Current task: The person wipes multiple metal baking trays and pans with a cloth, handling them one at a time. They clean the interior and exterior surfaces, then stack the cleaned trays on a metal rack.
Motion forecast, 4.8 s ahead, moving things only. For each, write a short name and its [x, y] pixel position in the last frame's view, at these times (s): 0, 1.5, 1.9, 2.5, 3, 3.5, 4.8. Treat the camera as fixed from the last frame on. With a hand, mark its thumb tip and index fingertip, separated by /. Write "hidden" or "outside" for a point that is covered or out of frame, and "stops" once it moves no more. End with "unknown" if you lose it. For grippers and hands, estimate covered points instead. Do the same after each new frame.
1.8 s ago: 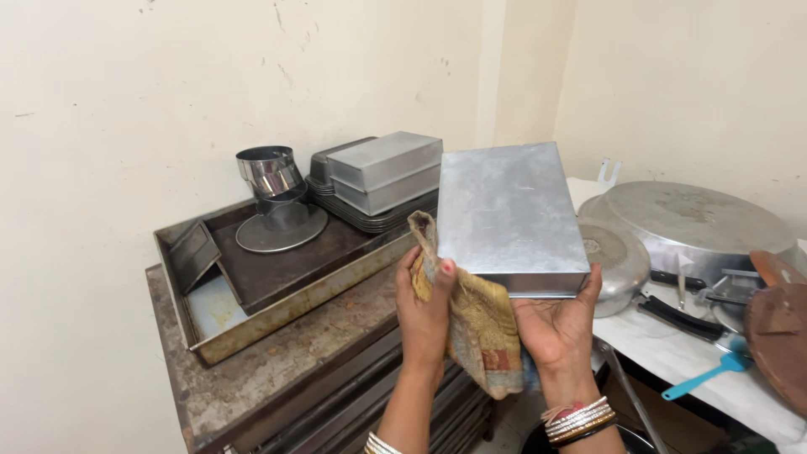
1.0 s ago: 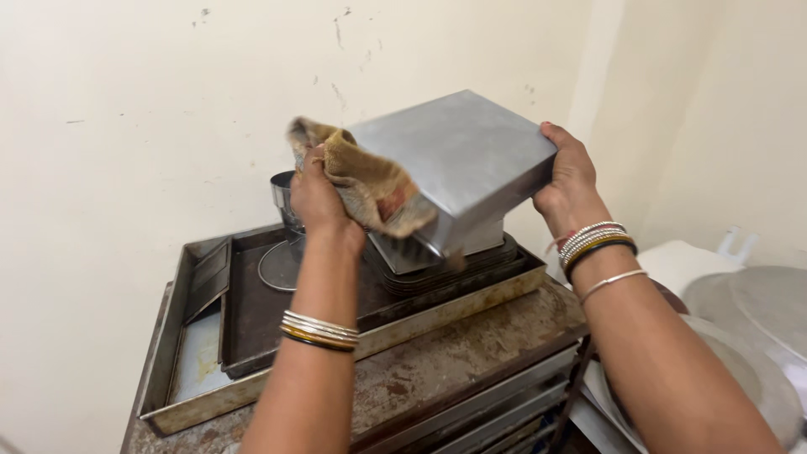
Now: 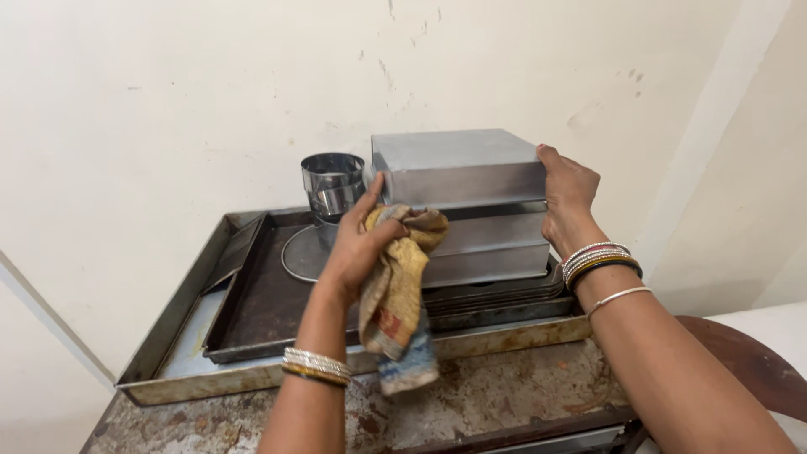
square aluminium baking pan: [460, 168] [461, 180] [467, 176] [462, 179] [465, 177] [458, 181] [475, 182]
yellow and blue patterned cloth: [401, 293] [393, 293] [398, 297] [406, 299] [403, 295] [402, 293] [415, 306]
left hand: [401, 232]/[377, 179] [394, 230]/[384, 191] [401, 233]/[390, 183] [403, 233]/[387, 197] [406, 232]/[389, 192] [403, 228]/[383, 195] [411, 240]/[394, 196]
right hand: [540, 149]/[537, 162] [528, 167]/[528, 169] [542, 172]/[547, 169] [534, 164]/[535, 165] [540, 169]/[546, 170] [531, 160]/[529, 177] [555, 176]/[551, 183]

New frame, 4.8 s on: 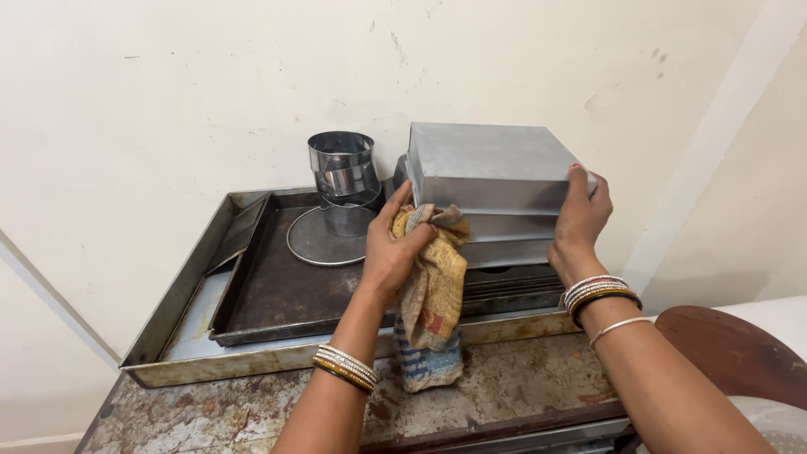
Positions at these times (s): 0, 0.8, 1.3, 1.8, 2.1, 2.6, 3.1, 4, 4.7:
square aluminium baking pan: [492, 166] [484, 165] [481, 162] [461, 192] [461, 192] [461, 192] [461, 192] [461, 192] hidden
yellow and blue patterned cloth: [431, 293] [431, 294] [421, 292] [362, 326] [307, 342] [279, 449] outside outside outside
left hand: [430, 226]/[410, 180] [433, 230]/[403, 186] [412, 227]/[381, 198] [346, 253]/[326, 237] [286, 283]/[290, 276] [241, 425]/[239, 368] outside outside outside
right hand: [577, 163]/[570, 170] [571, 148]/[561, 164] [545, 159]/[588, 136] [376, 267]/[378, 246] [316, 290]/[326, 246] [325, 365]/[338, 378] outside outside outside

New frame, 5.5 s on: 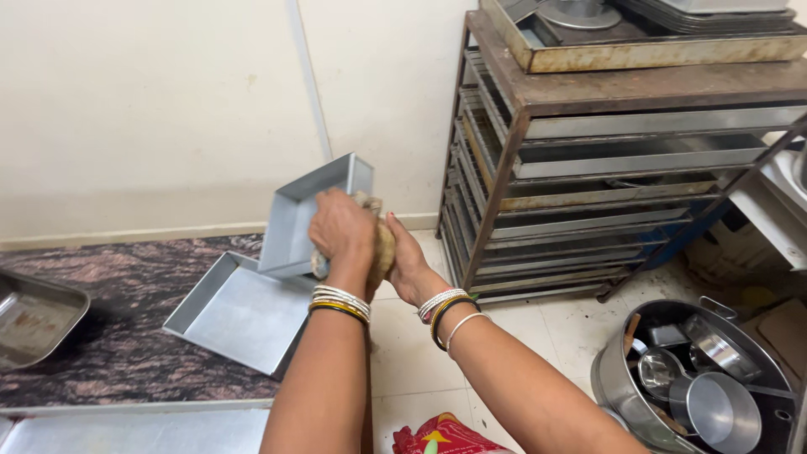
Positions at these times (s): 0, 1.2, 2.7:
yellow and blue patterned cloth: [376, 246] [435, 185] [651, 191]
square aluminium baking pan: [309, 217] [529, 186] [757, 182]
left hand: [373, 204]/[345, 202] [404, 134]/[389, 138] [670, 148]/[653, 131]
right hand: [391, 216]/[364, 224] [586, 211]/[549, 202] [699, 174]/[683, 206]

